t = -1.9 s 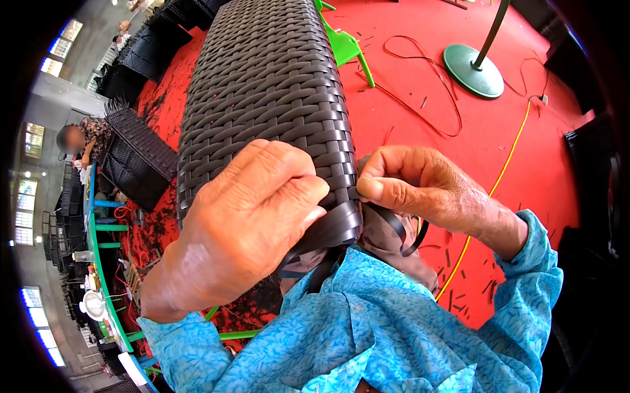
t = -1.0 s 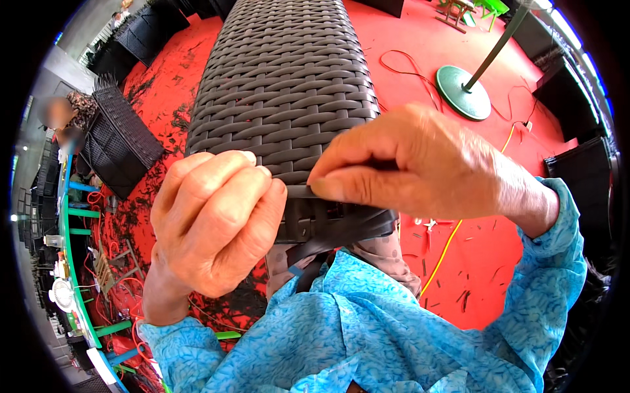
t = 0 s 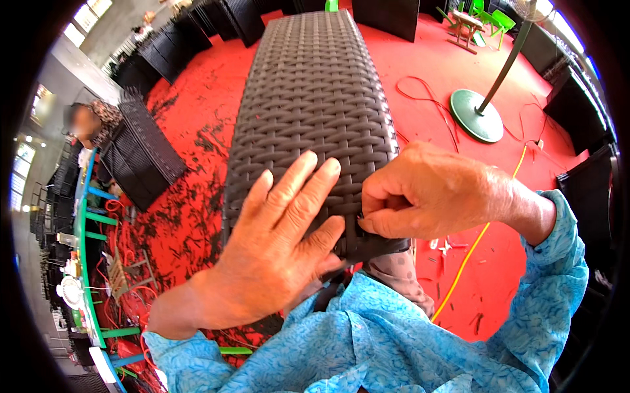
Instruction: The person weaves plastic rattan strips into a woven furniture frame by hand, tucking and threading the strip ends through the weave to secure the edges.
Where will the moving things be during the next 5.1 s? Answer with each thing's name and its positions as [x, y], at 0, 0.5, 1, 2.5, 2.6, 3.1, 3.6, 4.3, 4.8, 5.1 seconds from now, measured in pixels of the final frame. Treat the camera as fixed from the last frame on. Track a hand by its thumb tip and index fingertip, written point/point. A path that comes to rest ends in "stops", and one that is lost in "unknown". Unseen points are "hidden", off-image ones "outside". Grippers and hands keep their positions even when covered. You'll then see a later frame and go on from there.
dark woven rattan furniture frame: [313, 118] [307, 98] [315, 117] [312, 109] [313, 107] [308, 117] [300, 120] [302, 113] [298, 113] [303, 112]
dark plastic rattan strip: [358, 220] [351, 225] [321, 217] [308, 217] [307, 227] [272, 223] [240, 231] [256, 215] [247, 216] [250, 220]
left hand: [334, 273]/[328, 223] [341, 239]/[329, 225] [297, 217]/[289, 216] [290, 230]/[287, 221] [289, 233]/[287, 223] [251, 223]/[249, 222] [223, 233]/[223, 229] [264, 256]/[236, 218] [235, 234]/[235, 208] [236, 227]/[237, 216]
right hand: [377, 224]/[387, 222] [367, 225]/[378, 215] [375, 228]/[366, 195] [328, 222]/[331, 204] [326, 226]/[324, 210] [329, 210]/[318, 191] [251, 225]/[272, 228] [260, 212]/[281, 203] [254, 215]/[269, 206] [262, 219]/[274, 206]

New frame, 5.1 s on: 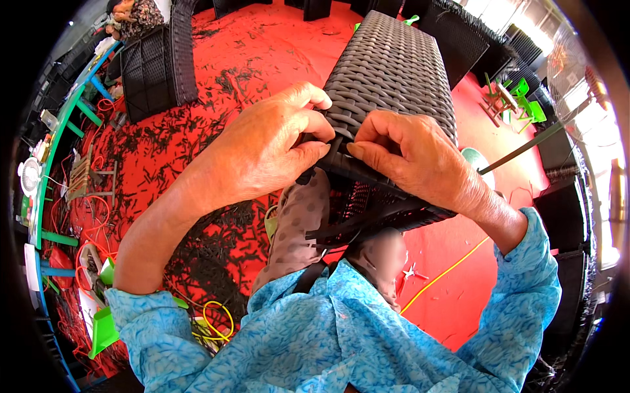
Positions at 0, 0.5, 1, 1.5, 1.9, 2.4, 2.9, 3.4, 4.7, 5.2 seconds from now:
dark woven rattan furniture frame: [392, 93] [384, 88] [354, 77] [338, 73] [315, 81] [322, 94] [325, 91] [328, 90] [353, 105] [353, 109]
dark plastic rattan strip: [340, 145] [341, 146] [312, 134] [327, 143] [306, 143] [341, 129] [337, 117] [346, 114] [383, 154] [386, 166]
left hand: [322, 146]/[324, 137] [317, 145]/[316, 143] [292, 118]/[297, 124] [304, 126]/[304, 144] [282, 130]/[287, 152] [331, 175]/[333, 163] [328, 183]/[334, 168] [332, 186]/[337, 168] [366, 207]/[367, 178] [370, 209]/[371, 179]
right hand: [356, 150]/[368, 146] [371, 162]/[366, 139] [355, 134]/[348, 116] [331, 112]/[329, 114] [317, 140]/[320, 140] [346, 129]/[358, 148] [342, 126]/[354, 136] [348, 119]/[356, 132] [398, 165]/[397, 140] [400, 174]/[400, 149]

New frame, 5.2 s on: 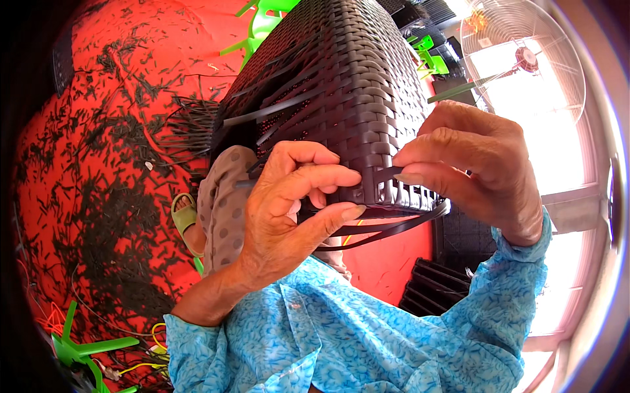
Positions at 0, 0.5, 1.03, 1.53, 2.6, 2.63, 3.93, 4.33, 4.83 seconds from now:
dark woven rattan furniture frame: [327, 88] [322, 89] [344, 82] [341, 86] [316, 74] [318, 74] [351, 105] [336, 101] [337, 94]
dark plastic rattan strip: [388, 174] [382, 172] [370, 174] [362, 178] [302, 187] [302, 187] [278, 188] [304, 186] [363, 191]
left hand: [351, 214]/[350, 180] [351, 214]/[348, 180] [350, 214]/[344, 177] [331, 193]/[333, 173] [300, 194]/[280, 182] [297, 197]/[277, 184] [252, 174]/[253, 170] [283, 176]/[272, 200] [332, 172]/[326, 200]
right hand: [406, 183]/[408, 156] [403, 178]/[403, 154] [386, 175]/[387, 158] [376, 181]/[394, 164] [362, 148]/[350, 134] [361, 148]/[349, 133] [389, 131]/[381, 87] [397, 132]/[387, 92] [414, 119]/[375, 101]

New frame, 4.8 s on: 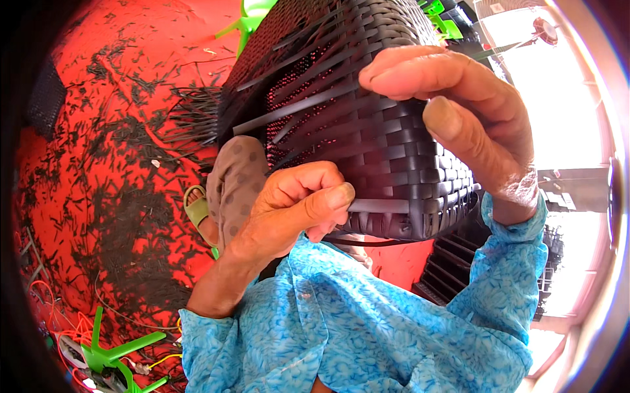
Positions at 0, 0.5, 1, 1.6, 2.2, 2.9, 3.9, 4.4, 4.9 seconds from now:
dark woven rattan furniture frame: [330, 98] [349, 115] [344, 115] [346, 125] [345, 116] [347, 123] [341, 126] [340, 121] [379, 66]
dark plastic rattan strip: [376, 206] [384, 202] [385, 214] [370, 170] [353, 160] [438, 127] [429, 192] [432, 175] [341, 194]
left hand: [338, 186]/[333, 216] [336, 181]/[329, 206] [363, 230]/[350, 226] [377, 227]/[379, 201] [382, 221]/[386, 199] [372, 213]/[375, 199] [377, 213]/[382, 193] [379, 225]/[385, 194] [366, 220]/[367, 191]
right hand: [448, 140]/[389, 101] [434, 130]/[412, 124] [414, 219]/[416, 194] [407, 196]/[415, 183] [395, 189]/[396, 170] [444, 173]/[426, 146] [429, 199]/[408, 170] [431, 179]/[411, 155] [392, 199]/[381, 176]

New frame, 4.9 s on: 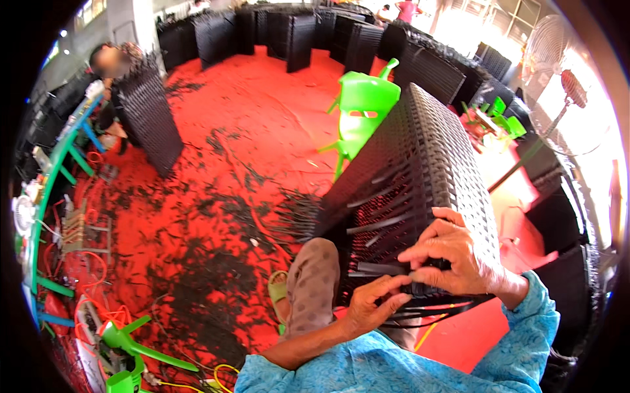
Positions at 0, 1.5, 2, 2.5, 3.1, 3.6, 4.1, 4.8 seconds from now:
dark woven rattan furniture frame: [413, 192] [443, 186] [446, 187] [436, 190] [448, 187] [436, 190] [444, 187] [445, 187]
dark plastic rattan strip: [382, 268] [369, 284] [370, 284] stops
right hand: [415, 275]/[407, 258] [425, 290]/[422, 273] [427, 290]/[424, 273] unknown

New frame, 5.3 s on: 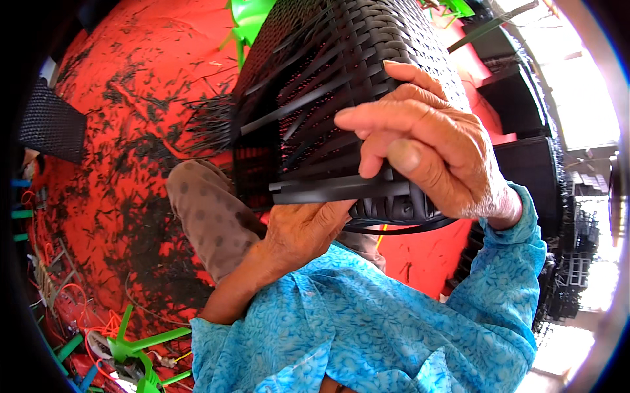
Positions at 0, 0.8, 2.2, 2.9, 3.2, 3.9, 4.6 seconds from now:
dark woven rattan furniture frame: [340, 93] [330, 114] [322, 116] [311, 125] [306, 128] [297, 91] [317, 51]
dark plastic rattan strip: [340, 194] [371, 189] [406, 139] [413, 195] [413, 192] hidden hidden
left hand: [337, 216]/[352, 184] [364, 233]/[361, 200] [353, 203]/[378, 182] [380, 247]/[386, 181] [360, 238]/[390, 179] [376, 208]/[388, 179] [331, 178]/[352, 167]
right hand: [390, 154]/[348, 115] [453, 70]/[397, 61] [416, 148]/[397, 129] [434, 195]/[416, 184] [438, 198]/[421, 187] [392, 193]/[394, 181] [361, 187]/[363, 171]

